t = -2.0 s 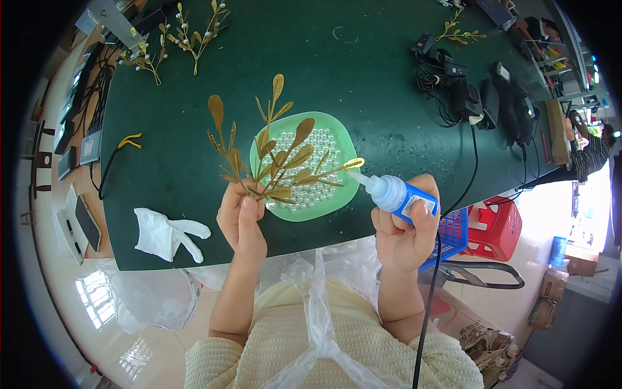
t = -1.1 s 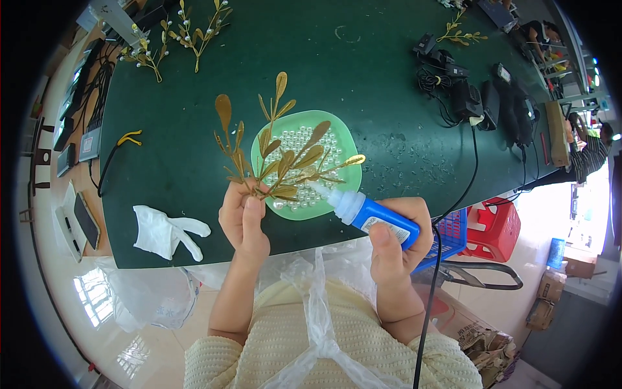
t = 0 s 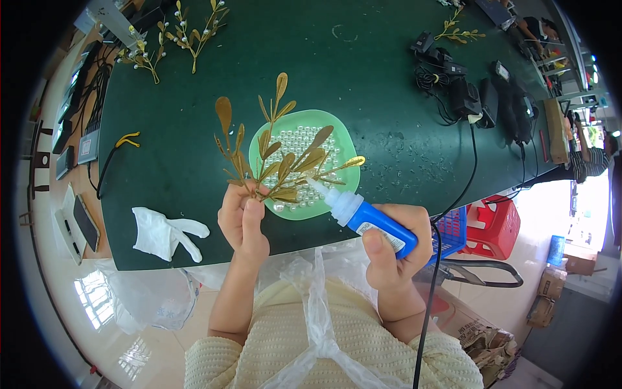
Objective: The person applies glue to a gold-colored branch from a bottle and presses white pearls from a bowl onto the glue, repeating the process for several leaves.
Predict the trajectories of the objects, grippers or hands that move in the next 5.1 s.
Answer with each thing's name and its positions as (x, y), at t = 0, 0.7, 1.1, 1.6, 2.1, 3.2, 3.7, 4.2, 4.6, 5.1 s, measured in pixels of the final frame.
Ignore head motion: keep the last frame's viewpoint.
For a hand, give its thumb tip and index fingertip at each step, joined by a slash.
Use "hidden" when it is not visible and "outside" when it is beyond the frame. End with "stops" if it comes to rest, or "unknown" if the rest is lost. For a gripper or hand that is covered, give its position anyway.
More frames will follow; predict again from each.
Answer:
gold leafy branch: (276, 160) (271, 159) (272, 159) (269, 158) (259, 157) (285, 182) (284, 183) (288, 187) (290, 188) (276, 182)
blue glue bottle: (369, 221) (362, 224) (361, 227) (354, 230) (357, 231) (406, 200) (363, 204) (360, 208) (360, 207) (386, 192)
left hand: (251, 201)/(259, 191) (249, 200)/(258, 192) (249, 200)/(257, 190) (249, 201)/(258, 189) (248, 204)/(251, 188) (246, 195)/(264, 203) (243, 194)/(259, 208) (244, 194)/(259, 209) (245, 195)/(261, 210) (239, 194)/(255, 205)
right hand: (364, 231)/(382, 212) (351, 239)/(375, 216) (347, 242)/(373, 219) (336, 251)/(366, 226) (341, 249)/(372, 227) (423, 203)/(414, 194) (381, 206)/(375, 199) (380, 209)/(371, 200) (379, 210)/(370, 200) (414, 190)/(392, 187)

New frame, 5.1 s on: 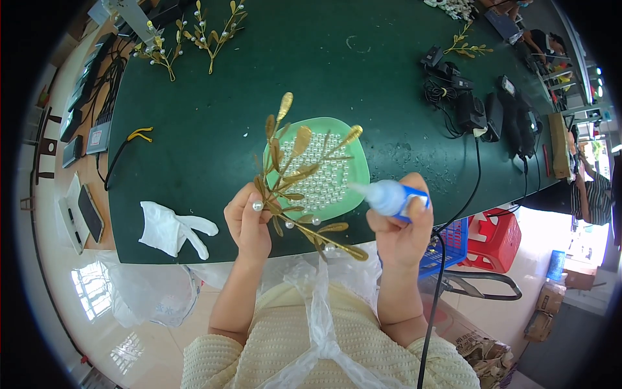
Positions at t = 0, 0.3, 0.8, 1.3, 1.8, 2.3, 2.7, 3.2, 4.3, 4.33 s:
gold leafy branch: (289, 185) (260, 166) (262, 165) (263, 166) (263, 164) (264, 165) (279, 170) (300, 173) (310, 174) (311, 174)
blue glue bottle: (396, 198) (431, 165) (399, 141) stops
white pearl: hidden hidden hidden hidden hidden (342, 177) (376, 176) (355, 197) stops
left hand: (252, 195)/(266, 207) (237, 193)/(252, 192) (237, 192)/(252, 192) (237, 192)/(252, 192) (239, 190)/(252, 193) (239, 191)/(253, 194) (245, 194)/(264, 196) (265, 200)/(276, 203) (280, 201)/(281, 204) (280, 201)/(282, 204)
right hand: (421, 198)/(400, 196) (443, 177)/(421, 161) (392, 147)/(404, 136) (401, 157)/(423, 139) (358, 187)/(359, 177) (351, 184)/(350, 176) (375, 184)/(380, 171) (358, 206)/(362, 191) (353, 208)/(357, 194) (353, 208)/(357, 194)

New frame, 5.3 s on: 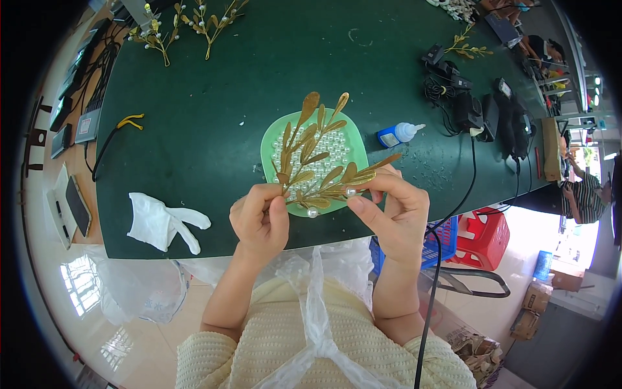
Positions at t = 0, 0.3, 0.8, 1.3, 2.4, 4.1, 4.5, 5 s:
gold leafy branch: (311, 165) (311, 165) (311, 167) (306, 164) (284, 160) (285, 162) (260, 145) (262, 130)
white pearl: (351, 193) (351, 193) (350, 193) (340, 193) (325, 196) (309, 197) (264, 157) (261, 139)
left hand: (280, 192)/(279, 196) (280, 192)/(279, 196) (281, 194)/(279, 197) (273, 195)/(276, 196) (253, 191)/(263, 196) (254, 194)/(264, 197) (232, 173)/(249, 182) (226, 156)/(246, 168)
right hand: (349, 204)/(356, 191) (350, 205)/(355, 190) (349, 204)/(354, 190) (342, 203)/(349, 190) (332, 208)/(345, 193) (334, 207)/(346, 197) (432, 183)/(449, 167) (427, 170)/(446, 158)

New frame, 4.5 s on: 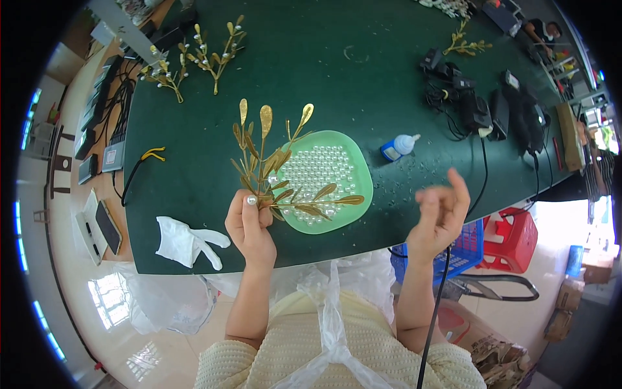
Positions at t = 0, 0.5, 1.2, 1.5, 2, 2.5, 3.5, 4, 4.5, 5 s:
gold leafy branch: (269, 170) (269, 157) (254, 173) (243, 170) (242, 159) (245, 155) (271, 172) (274, 171) (284, 173) (288, 172)
blue glue bottle: (398, 148) (398, 148) (398, 148) (398, 148) (398, 148) (414, 150) (379, 205) (363, 205) (352, 227) (346, 229)
white pearl: (273, 181) (268, 165) (234, 169) (224, 159) (227, 148) (228, 145) (259, 159) (261, 157) (272, 158) (274, 158)
left hand: (246, 196)/(262, 204) (239, 182)/(258, 192) (238, 184)/(251, 207) (239, 180)/(250, 207) (242, 177)/(250, 207) (244, 176)/(252, 206) (261, 189)/(277, 214) (265, 194)/(280, 217) (268, 193)/(286, 219) (268, 193)/(287, 220)
right hand: (436, 192)/(452, 174) (435, 179)/(454, 165) (427, 178)/(445, 162) (409, 174)/(436, 150) (397, 166)/(409, 153) (410, 163)/(414, 153) (405, 184)/(385, 185) (389, 197)/(377, 186) (374, 233)/(382, 209) (364, 236)/(375, 212)

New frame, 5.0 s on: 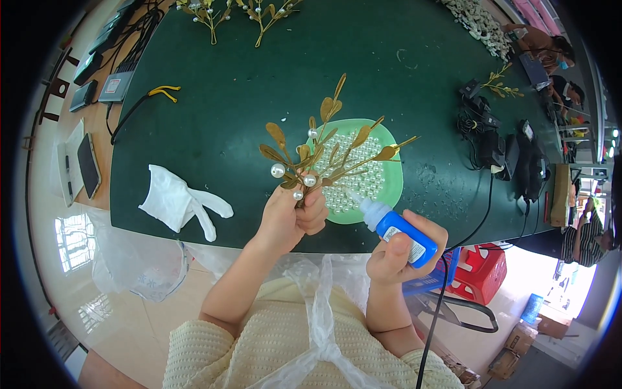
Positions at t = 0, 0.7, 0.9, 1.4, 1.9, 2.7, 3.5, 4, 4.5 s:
gold leafy branch: (323, 153) (326, 153) (324, 152) (325, 152) (325, 152) (324, 151) (306, 149) stops
blue glue bottle: (397, 231) (393, 231) (393, 231) (387, 232) (390, 232) (429, 219) (444, 158) (433, 148) (433, 151)
white pearl: (312, 133) (314, 134) (314, 133) (314, 134) (314, 134) (313, 133) (296, 130) stops
right hand: (403, 241)/(410, 218) (399, 241)/(407, 218) (398, 242)/(408, 220) (375, 239)/(408, 222) (392, 243)/(407, 222) (447, 227)/(436, 205) (435, 167)/(444, 154) (422, 153)/(433, 145) (441, 174)/(467, 163)

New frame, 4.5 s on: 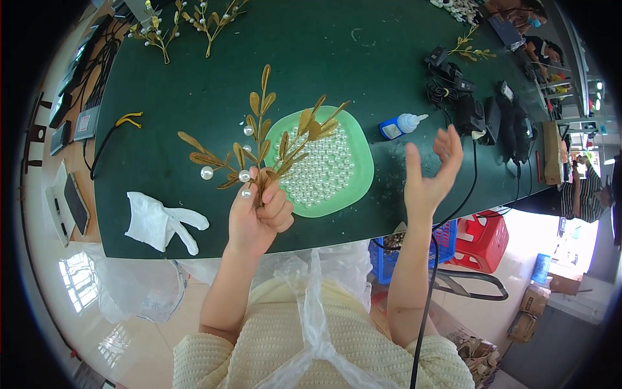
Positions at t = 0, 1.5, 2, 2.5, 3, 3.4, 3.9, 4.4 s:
gold leafy branch: (261, 146) (261, 146) (261, 145) (267, 147) (275, 151) (279, 152) (279, 153) (289, 156)
white pearl: (248, 130) (247, 130) (248, 129) (253, 130) (261, 133) (263, 134) (263, 135) (274, 141)
white pearl: hidden hidden (348, 168) (359, 169) (339, 176) (334, 174) (338, 172) (333, 178)
left hand: (247, 174)/(263, 200) (248, 174)/(263, 200) (247, 174)/(263, 200) (251, 175)/(265, 201) (256, 174)/(268, 200) (259, 175)/(269, 201) (260, 177)/(269, 201) (266, 179)/(274, 205)
right hand: (414, 149)/(441, 132) (362, 175)/(363, 163) (356, 173)/(355, 167) (362, 175)/(366, 167) (337, 186)/(341, 168) (332, 184)/(333, 168) (346, 173)/(339, 162) (336, 183)/(334, 168)

